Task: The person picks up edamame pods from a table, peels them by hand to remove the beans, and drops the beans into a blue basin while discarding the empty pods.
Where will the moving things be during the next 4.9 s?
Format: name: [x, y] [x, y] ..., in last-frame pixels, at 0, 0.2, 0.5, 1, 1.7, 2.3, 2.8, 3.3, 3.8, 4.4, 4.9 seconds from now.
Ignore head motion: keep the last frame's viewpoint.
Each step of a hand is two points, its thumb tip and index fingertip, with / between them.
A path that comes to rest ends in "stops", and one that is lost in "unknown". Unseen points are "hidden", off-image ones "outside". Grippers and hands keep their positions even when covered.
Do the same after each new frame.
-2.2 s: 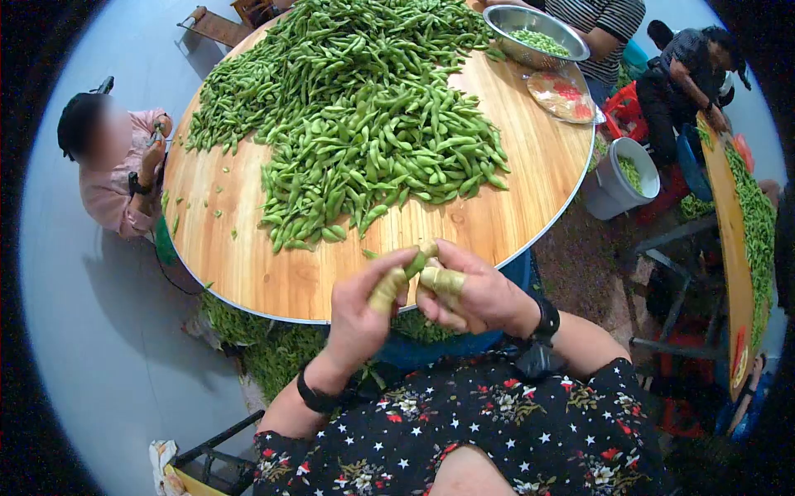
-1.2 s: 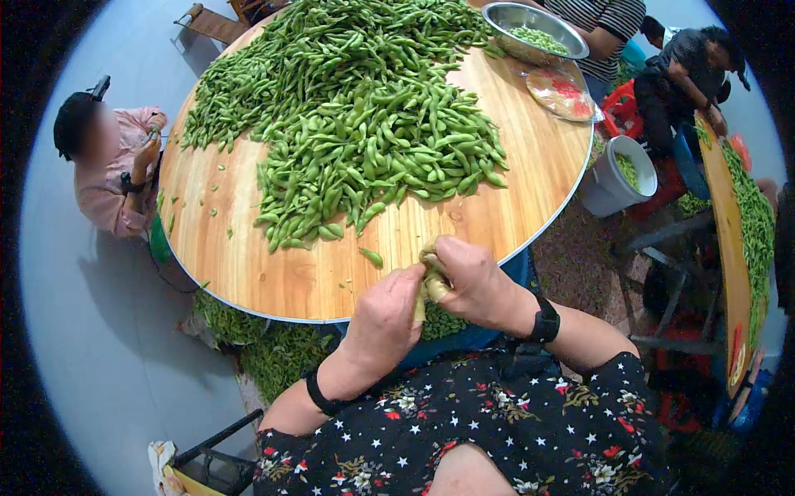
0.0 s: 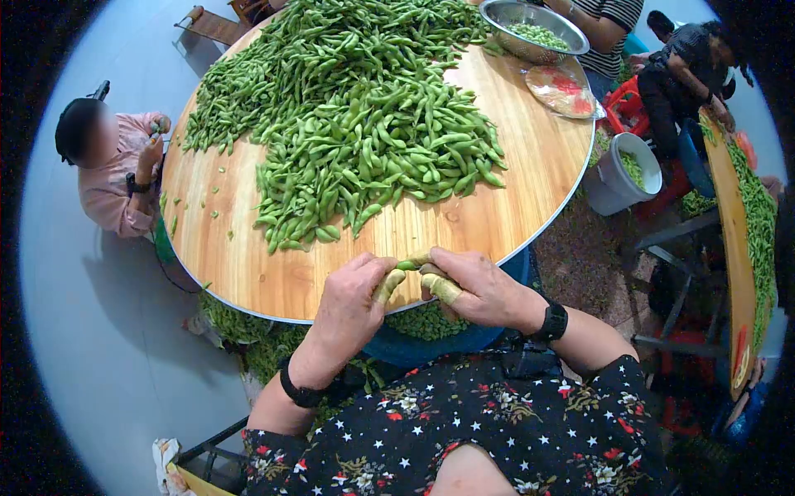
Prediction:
small knife with a wooden handle: [434, 270] [431, 272] [434, 286] [431, 272] [431, 276] [436, 244] [443, 255] [444, 256] [438, 250] [425, 264] [426, 248]
green edamame pod: [406, 265] [405, 271] [417, 298] [403, 270] [409, 284] [414, 257] [404, 258] [376, 274] hidden hidden hidden
left hand: [399, 278]/[396, 266] [401, 284]/[398, 275] [403, 305]/[408, 295] [395, 287]/[392, 280] [388, 300]/[398, 286] [395, 283]/[399, 258] [395, 274]/[398, 265] [368, 288]/[368, 281] [319, 373]/[318, 365] [341, 259]/[342, 242] [363, 248]/[366, 232]
right hand: [428, 283]/[432, 275] [430, 285]/[431, 275] [428, 293]/[430, 299] [426, 282]/[421, 274] [417, 286]/[419, 289] [418, 258]/[417, 257] [419, 260]/[418, 245] [428, 266]/[419, 261] [429, 256]/[418, 248] [415, 270]/[408, 257] [417, 257]/[407, 252]

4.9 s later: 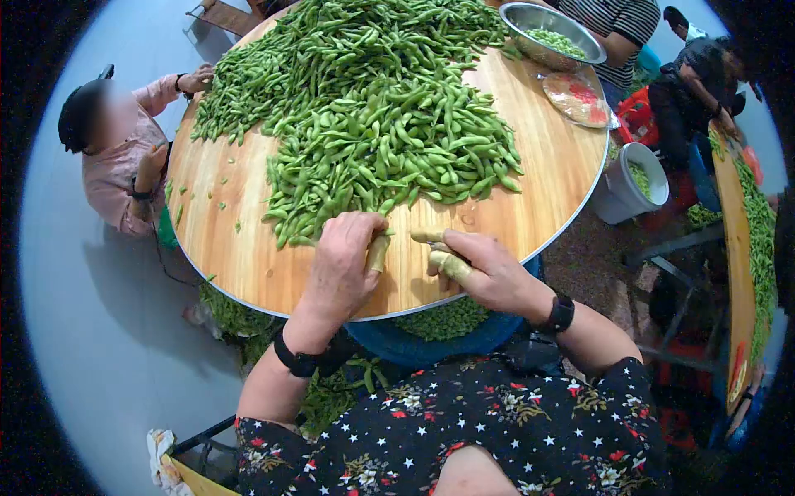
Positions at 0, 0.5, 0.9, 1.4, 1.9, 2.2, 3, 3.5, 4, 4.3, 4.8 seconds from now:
small knife with a wooden handle: [443, 250] [430, 246] [451, 270] [478, 302] [461, 298] [455, 327] [452, 259] [451, 265] [469, 284] [453, 256] hidden
green edamame pod: [384, 233] [411, 239] [410, 257] [430, 295] [428, 287] [380, 345] hidden hidden hidden hidden hidden
green edamame pod: hidden hidden [406, 234] [406, 234] [406, 234] [406, 234] [420, 255] [425, 259] [432, 274] [427, 275] hidden
left hand: [378, 247]/[382, 231] [393, 246]/[409, 221] [395, 266]/[397, 253] [409, 298]/[420, 287] [413, 295]/[425, 272] [366, 349]/[372, 333] [407, 268]/[411, 254] [414, 271]/[410, 263] [407, 297]/[421, 273] [413, 286]/[420, 262] [373, 347]/[374, 337]
right hand: [435, 259]/[423, 253] [421, 255]/[428, 246] [431, 271]/[428, 255] [439, 281]/[440, 300] [434, 276]/[430, 283] [451, 337]/[443, 328] [448, 267]/[433, 243] [444, 275]/[444, 267] [439, 262]/[437, 278] [433, 261]/[441, 274] [438, 327]/[435, 315]

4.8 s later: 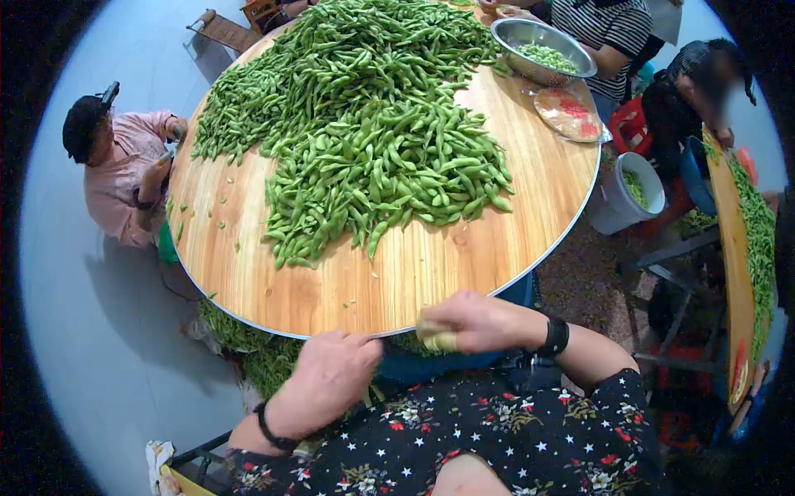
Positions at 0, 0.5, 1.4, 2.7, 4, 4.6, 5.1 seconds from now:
small knife with a wooden handle: hidden hidden [451, 282] [459, 308] [450, 307] stops
green edamame pod: hidden hidden [436, 241] [424, 267] [417, 259] [413, 245] [415, 249]
left hand: [369, 364]/[370, 355] [358, 143]/[357, 133] [408, 268]/[427, 234] [401, 278]/[419, 252] [399, 283]/[404, 258] [395, 266]/[397, 238] [401, 275]/[407, 251]
right hand: [430, 345]/[428, 333] [423, 311]/[414, 302] [439, 255]/[422, 247] [435, 272]/[416, 260] [421, 266]/[408, 267] [414, 253]/[401, 255] [418, 261]/[407, 264]

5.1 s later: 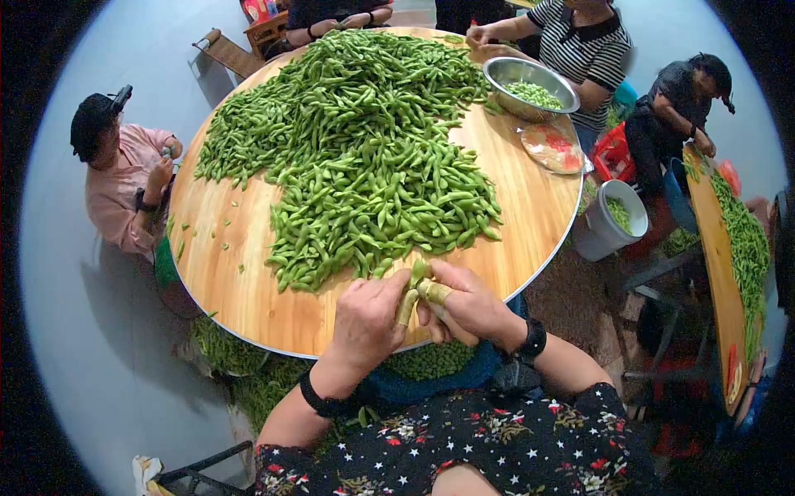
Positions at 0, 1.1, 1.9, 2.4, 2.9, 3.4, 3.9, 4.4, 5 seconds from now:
small knife with a wooden handle: [447, 319] [436, 275] [449, 314] [455, 312] [458, 314] [459, 306] [457, 306] [449, 311] hidden
green edamame pod: [417, 273] [414, 288] [416, 324] [432, 338] [430, 334] [428, 324] [429, 324] [426, 338] hidden
left hand: [404, 296]/[410, 274] [404, 305]/[404, 253] [412, 336]/[413, 319] [421, 352]/[428, 335] [423, 343]/[424, 329] [428, 333]/[427, 322] [428, 336]/[418, 338] [421, 346]/[413, 342] [321, 395]/[311, 377]
right hand: [421, 283]/[410, 286] [426, 288]/[421, 272] [426, 320]/[428, 305] [436, 323]/[433, 330] [437, 335]/[440, 327] [438, 325]/[437, 318] [436, 320]/[432, 317] [429, 330]/[430, 327] [410, 282]/[407, 274]

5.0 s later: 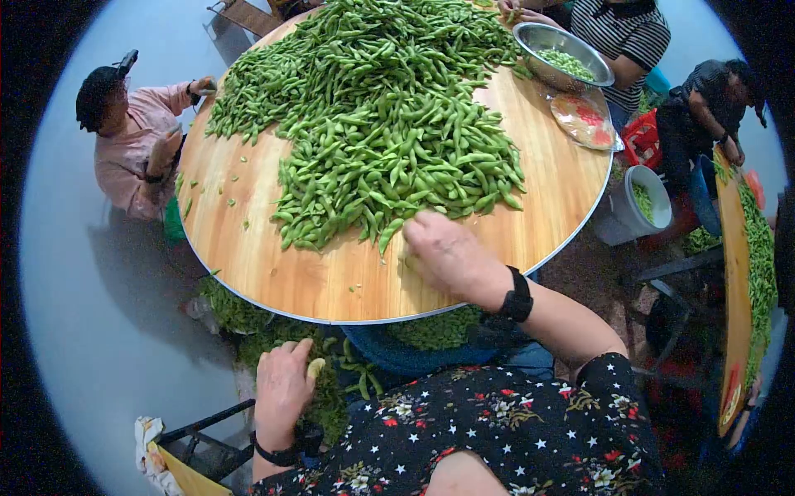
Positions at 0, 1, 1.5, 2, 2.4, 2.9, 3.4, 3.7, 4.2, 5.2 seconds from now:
small knife with a wooden handle: hidden [471, 224] [459, 276] [465, 306] [472, 310] [462, 284] [458, 279] [462, 279] [449, 305] [457, 289]
green edamame pod: hidden [430, 157] [434, 233] [430, 273] [430, 279] [426, 275] [440, 293] [438, 295] [432, 299] [433, 303]
left hand: [318, 361]/[309, 341] [423, 168]/[419, 156] [421, 249]/[429, 217] [419, 288]/[428, 256] [428, 296]/[424, 262] [418, 283]/[414, 275] [440, 308]/[437, 287] [438, 302]/[442, 274] [422, 313]/[425, 299] [413, 305]/[426, 287]
right hand: [420, 246]/[417, 237] [467, 224]/[452, 215] [448, 252]/[430, 242] [446, 281]/[431, 279] [449, 277]/[435, 282] [442, 294]/[449, 285] [447, 293]/[448, 279] [444, 295]/[441, 291] [448, 318]/[452, 300] [439, 297]/[444, 303]

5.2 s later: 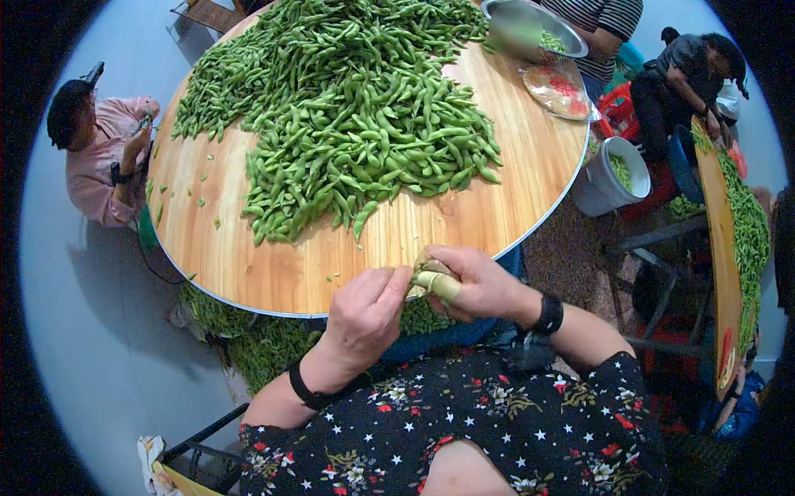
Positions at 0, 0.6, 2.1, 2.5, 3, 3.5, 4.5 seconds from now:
small knife with a wooden handle: [439, 269] [427, 262] [426, 240] [437, 262] [445, 280] [447, 292] [439, 250]
green edamame pod: hidden hidden [402, 219] [407, 226] [406, 242] [410, 243] [413, 240]
left hand: [394, 290]/[406, 270] [391, 304]/[400, 275] [390, 236]/[391, 214] [397, 246]/[403, 210] [389, 252]/[406, 227] [404, 266]/[405, 240] [399, 265]/[398, 238]
right hand: [421, 279]/[427, 285] [419, 277]/[416, 265] [420, 237]/[402, 226] [425, 237]/[408, 229] [419, 246]/[403, 245] [419, 253]/[409, 261] [428, 254]/[436, 241]

